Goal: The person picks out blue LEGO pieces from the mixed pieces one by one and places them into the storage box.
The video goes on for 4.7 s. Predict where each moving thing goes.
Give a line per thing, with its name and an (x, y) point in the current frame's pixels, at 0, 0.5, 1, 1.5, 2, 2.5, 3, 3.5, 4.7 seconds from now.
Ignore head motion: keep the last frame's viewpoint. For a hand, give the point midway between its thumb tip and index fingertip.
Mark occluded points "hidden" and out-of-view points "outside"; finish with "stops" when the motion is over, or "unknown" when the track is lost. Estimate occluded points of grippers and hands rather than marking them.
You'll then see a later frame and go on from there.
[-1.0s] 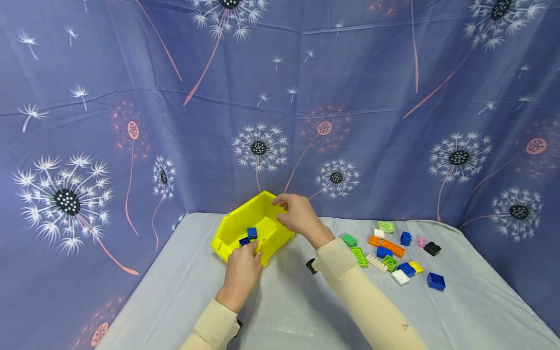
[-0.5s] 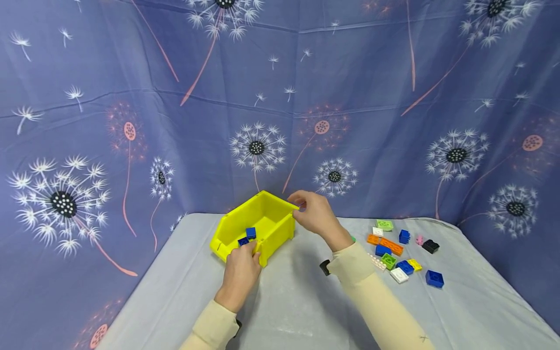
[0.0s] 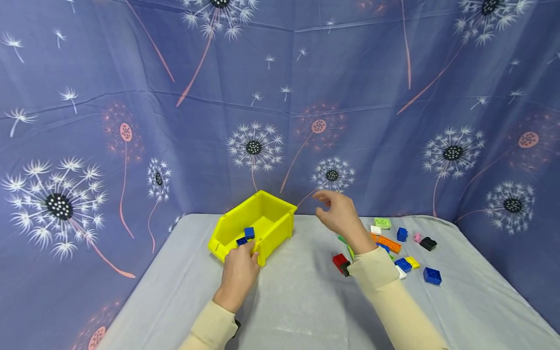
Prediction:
small blue LEGO brick: (403, 234) (403, 234) (403, 234) (403, 234) (403, 234) (403, 234) (399, 231) (402, 230) (400, 210)
right hand: (321, 204) (358, 202) (387, 201) (410, 204) (410, 219) (408, 231) (407, 237) (409, 237) (405, 212)

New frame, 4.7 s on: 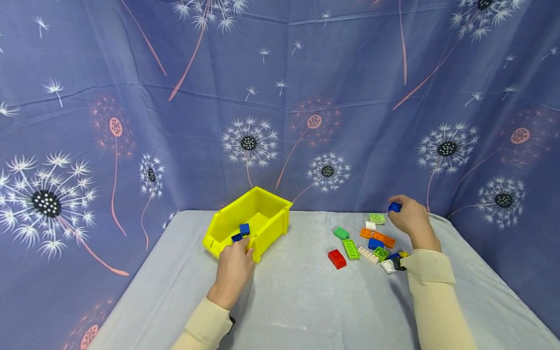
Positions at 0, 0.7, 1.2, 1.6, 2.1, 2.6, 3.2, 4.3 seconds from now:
small blue LEGO brick: (395, 207) (384, 202) (373, 199) (359, 198) (331, 193) (312, 188) (288, 185) (248, 205)
right hand: (400, 209) (388, 201) (375, 198) (361, 196) (334, 192) (312, 187) (288, 185) (252, 208)

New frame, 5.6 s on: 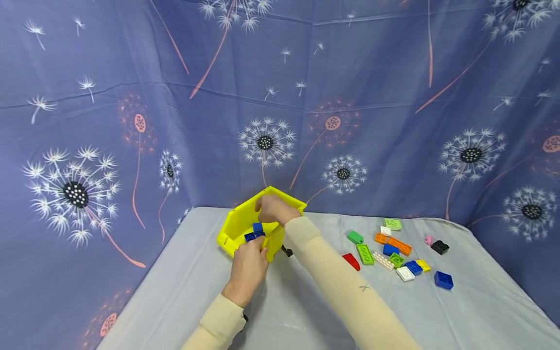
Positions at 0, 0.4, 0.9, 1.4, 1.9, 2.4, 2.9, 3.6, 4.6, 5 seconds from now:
right hand: (263, 215) (271, 202) (288, 187) (322, 184) (360, 196) (386, 218) (395, 238) (399, 252) stops

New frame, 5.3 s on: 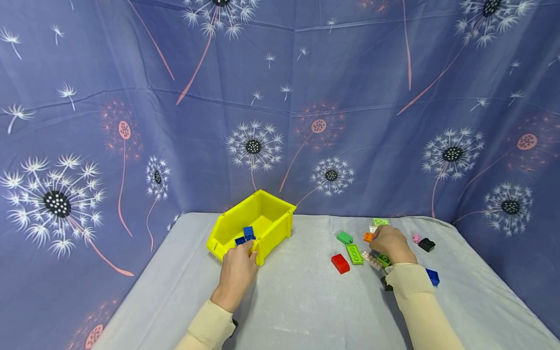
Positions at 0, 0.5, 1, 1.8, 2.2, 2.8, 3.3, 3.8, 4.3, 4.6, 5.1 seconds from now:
blue rectangular LEGO brick: hidden (374, 231) (371, 221) (349, 200) (335, 194) (307, 185) (291, 184) (275, 190) (261, 194) (258, 200) (258, 213)
right hand: (383, 247) (379, 236) (373, 224) (351, 201) (335, 194) (307, 186) (290, 186) (274, 192) (261, 197) (259, 203) (266, 217)

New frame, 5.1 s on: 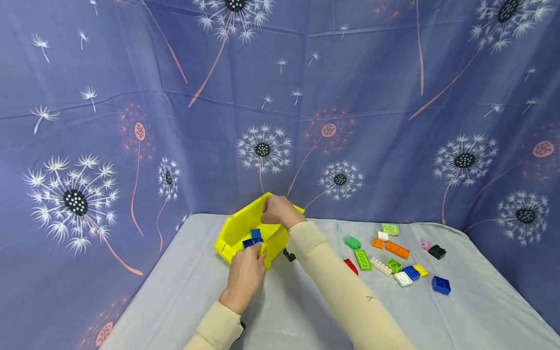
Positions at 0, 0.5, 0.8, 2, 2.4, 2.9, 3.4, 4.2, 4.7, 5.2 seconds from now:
blue rectangular LEGO brick: (268, 215) (268, 228) hidden hidden hidden hidden hidden hidden hidden hidden
right hand: (275, 220) (272, 224) (271, 225) (270, 206) (278, 199) (308, 203) (354, 223) (438, 262) unknown

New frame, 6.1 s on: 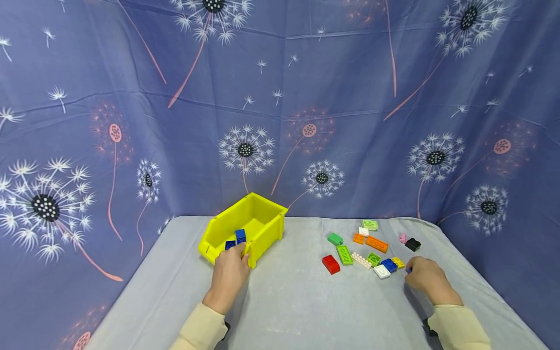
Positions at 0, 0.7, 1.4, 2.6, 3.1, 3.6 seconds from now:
blue square LEGO brick: (409, 270) (410, 270) (412, 258) (350, 200) (305, 193) (269, 194)
right hand: (418, 279) (417, 279) (417, 262) (350, 200) (303, 195) (269, 198)

